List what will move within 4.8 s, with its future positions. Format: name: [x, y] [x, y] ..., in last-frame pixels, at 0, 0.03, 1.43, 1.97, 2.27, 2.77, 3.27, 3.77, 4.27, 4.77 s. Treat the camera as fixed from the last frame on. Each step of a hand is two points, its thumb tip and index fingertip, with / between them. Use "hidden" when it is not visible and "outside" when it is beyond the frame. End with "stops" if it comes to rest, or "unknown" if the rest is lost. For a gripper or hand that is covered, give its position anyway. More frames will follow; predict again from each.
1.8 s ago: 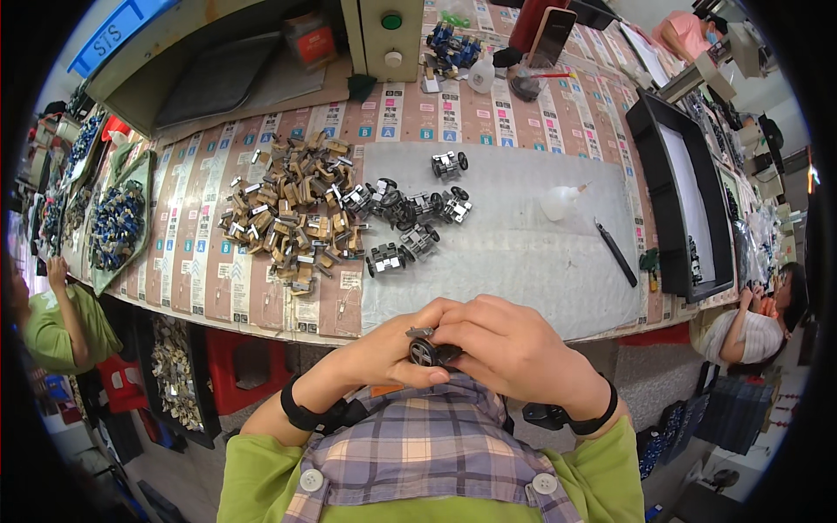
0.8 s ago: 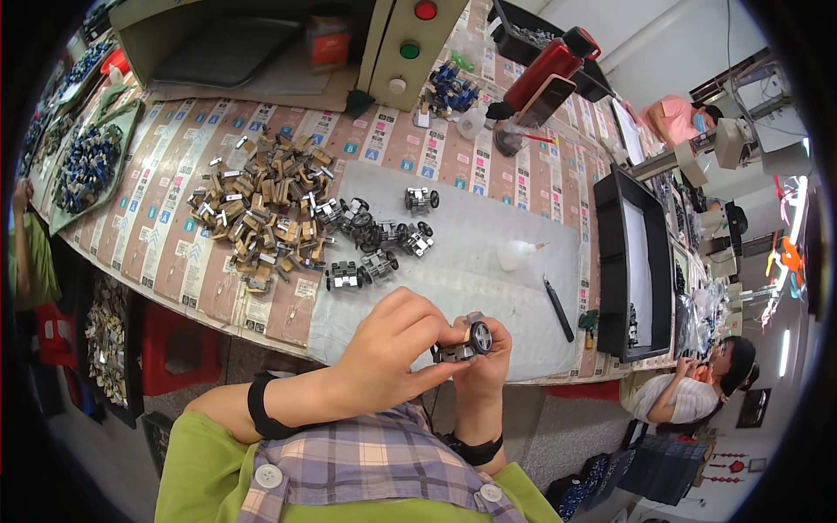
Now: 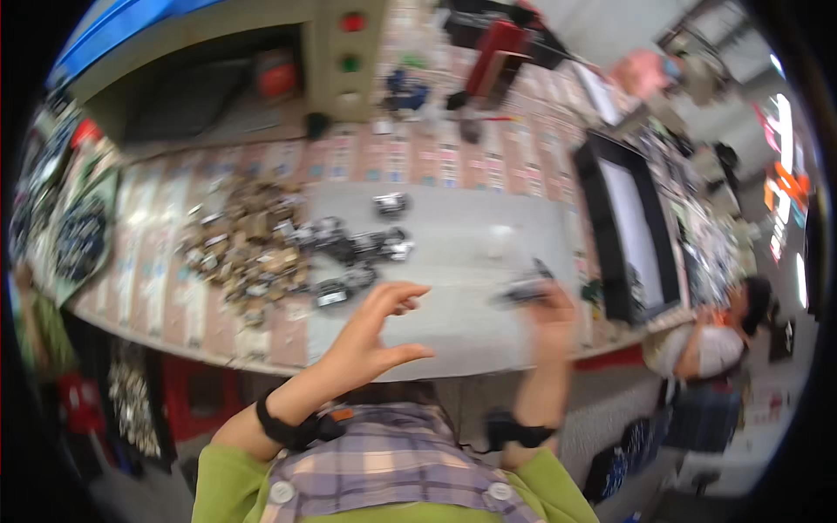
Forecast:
toy car assembly with tan seat and black wheels: [526, 290] [566, 278] [650, 279] [653, 288] hidden hidden hidden hidden hidden hidden
tan and gray toy seat part: hidden hidden hidden [288, 292] [279, 308] [340, 337] [355, 350] [349, 338] [359, 337] [362, 340]
white plastic glue bottle: [498, 242] [498, 242] [498, 242] [498, 242] [498, 242] [484, 290] [384, 368] [429, 344] [474, 353] [447, 362]
left hand: [416, 345]/[412, 303] [412, 340]/[407, 296] [278, 295]/[274, 288] [289, 302]/[284, 289] [277, 297]/[270, 290] [334, 344]/[322, 358] [353, 337]/[357, 325] [348, 372]/[364, 308] [359, 375]/[362, 300] [359, 376]/[363, 309]
right hand: [505, 317]/[512, 300] [557, 300]/[564, 286] [643, 283]/[645, 287] [657, 283]/[664, 279] [537, 266]/[551, 245] [471, 305]/[475, 278] [379, 391]/[370, 345] [425, 378]/[412, 332] [474, 376]/[499, 329] [443, 378]/[476, 342]

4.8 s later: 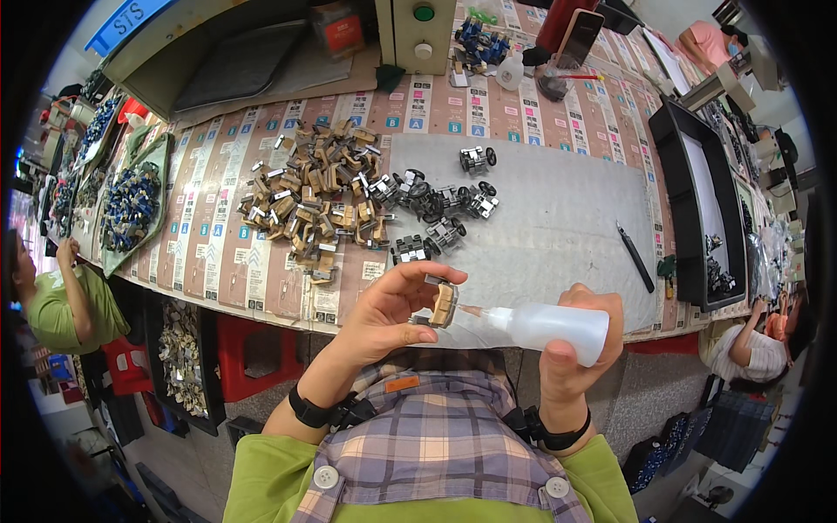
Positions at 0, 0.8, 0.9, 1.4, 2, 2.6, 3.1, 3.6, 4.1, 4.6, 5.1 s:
tan and gray toy seat part: [442, 303] [436, 295] [428, 293] [346, 273] [360, 273] [415, 286] [441, 300] [450, 301] [456, 297] [451, 308] [458, 349]
silver toy chassis with black wheels: [411, 250] [411, 250] [411, 250] [411, 250] [408, 246] [455, 270] [480, 287] [466, 301] [470, 296] [463, 309] [467, 358]
white plastic glue bottle: [556, 331] [582, 325] [620, 297] [601, 200] [595, 208] stops
left hand: [437, 344]/[445, 269] [435, 336]/[438, 264] [431, 335]/[431, 263] [356, 303]/[339, 247] [368, 303]/[351, 245] [423, 327]/[403, 250] [439, 344]/[428, 264] [455, 347]/[442, 265] [460, 343]/[448, 260] [451, 350]/[446, 269] [442, 388]/[463, 320]
right hand: [537, 349]/[570, 309] [558, 338]/[585, 300] [619, 305]/[625, 282] [586, 205]/[602, 190] [417, 262]/[414, 239] [460, 305]/[456, 247] [474, 325]/[485, 258] [466, 338]/[477, 288] [466, 336]/[479, 281] [487, 325]/[479, 290] [490, 356]/[482, 332]

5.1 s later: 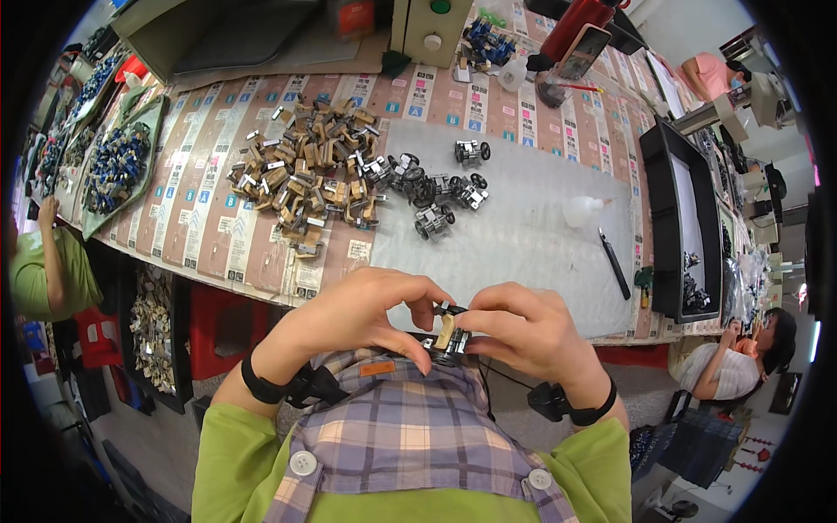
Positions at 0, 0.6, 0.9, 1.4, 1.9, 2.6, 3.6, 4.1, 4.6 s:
tan and gray toy seat part: [443, 332] [435, 354] [432, 353] [456, 314] [457, 315] [471, 317] [462, 305] [467, 302] [472, 299]
silver toy chassis with black wheels: [456, 339] [441, 368] [439, 364] [478, 302] [485, 306] [496, 306] [478, 316] stops
left hand: [425, 371]/[450, 304] [422, 380]/[441, 334] [423, 375]/[447, 334] [461, 339]/[462, 292] [458, 330]/[462, 296] [475, 338]/[476, 302] [454, 353]/[477, 271] [440, 319]/[474, 277] [441, 307]/[476, 280]
right hand: [474, 341]/[470, 315] [467, 370]/[452, 352] [466, 377]/[454, 354] [469, 320]/[478, 298] [473, 324]/[481, 304] [478, 321]/[487, 293] [480, 321]/[506, 312] [478, 324]/[514, 304] [477, 332]/[503, 299]

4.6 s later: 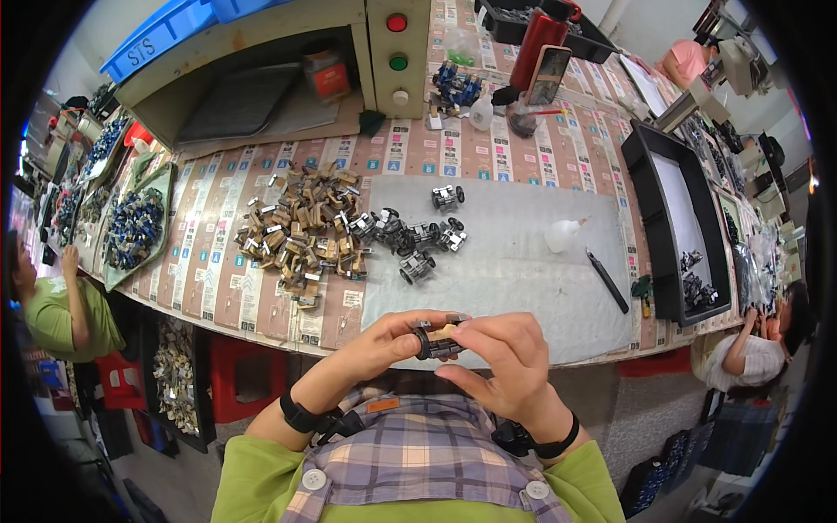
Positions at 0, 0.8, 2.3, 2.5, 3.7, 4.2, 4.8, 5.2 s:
tan and gray toy seat part: [442, 333] [437, 328] hidden hidden [423, 338] [417, 337] [439, 333] [464, 330]
silver toy chassis with black wheels: [441, 346] [442, 328] hidden hidden [421, 343] [416, 341] [438, 338] [463, 335]
left hand: [413, 343]/[454, 317] [431, 349]/[427, 292] [449, 335]/[440, 310] [434, 342]/[427, 316] [403, 342]/[409, 330] [400, 340]/[404, 325] [424, 353]/[415, 328] [452, 351]/[442, 325]
right hand: [449, 363]/[462, 332] [450, 342]/[455, 322] [457, 320]/[458, 309] [446, 327]/[448, 319] [433, 363]/[443, 347] [428, 363]/[434, 344] [447, 360]/[455, 343] [471, 359]/[482, 342]

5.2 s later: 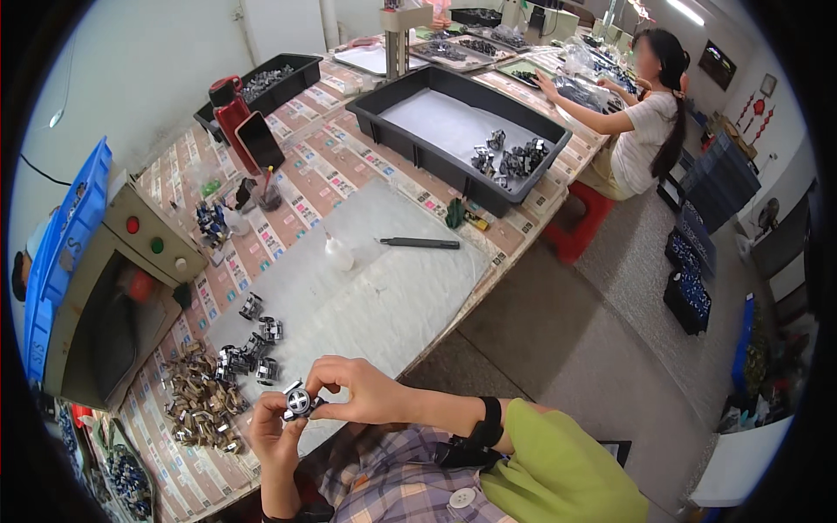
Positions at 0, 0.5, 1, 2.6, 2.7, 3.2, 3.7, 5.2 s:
white plastic glue bottle: [339, 255] [339, 255] [339, 255] [339, 255] [339, 255] [356, 242] [332, 336] [278, 411]
tan and gray toy seat part: hidden hidden hidden [232, 449] [232, 449] [232, 449] [243, 450] [263, 418]
left hand: [306, 419]/[289, 406] [317, 423]/[299, 411] [318, 413]/[304, 401] [220, 463]/[219, 453] [223, 459]/[221, 448] [224, 464]/[219, 460] [255, 448]/[241, 446] [260, 421]/[267, 417]
right hand: [318, 415]/[315, 398] [329, 422]/[324, 405] [327, 409]/[321, 390] [450, 178]/[453, 169] [388, 244]/[392, 227] [352, 244]/[356, 231] [340, 337]/[337, 313] [292, 424]/[283, 399]

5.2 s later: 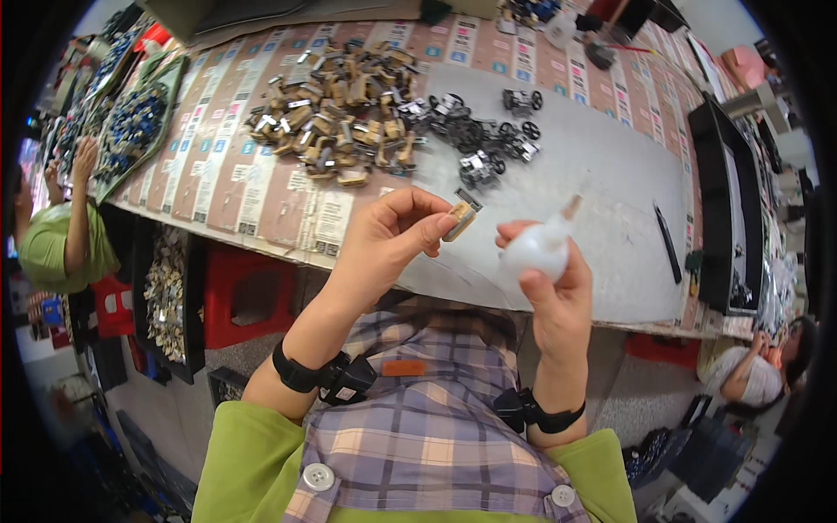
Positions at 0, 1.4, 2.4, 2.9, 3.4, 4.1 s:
white plastic glue bottle: [538, 251] [599, 283] [599, 312] [591, 303] [587, 308] [656, 187]
tan and gray toy seat part: [459, 217] [470, 254] [473, 257] [473, 255] [472, 253] [420, 224]
left hand: [449, 216]/[451, 217] [468, 293]/[473, 213] [472, 292]/[475, 221] unknown
right hand: [515, 272]/[519, 231] [589, 303]/[600, 275] [612, 331]/[613, 298] [591, 320]/[610, 288] [574, 325]/[599, 291] [656, 184]/[658, 176]

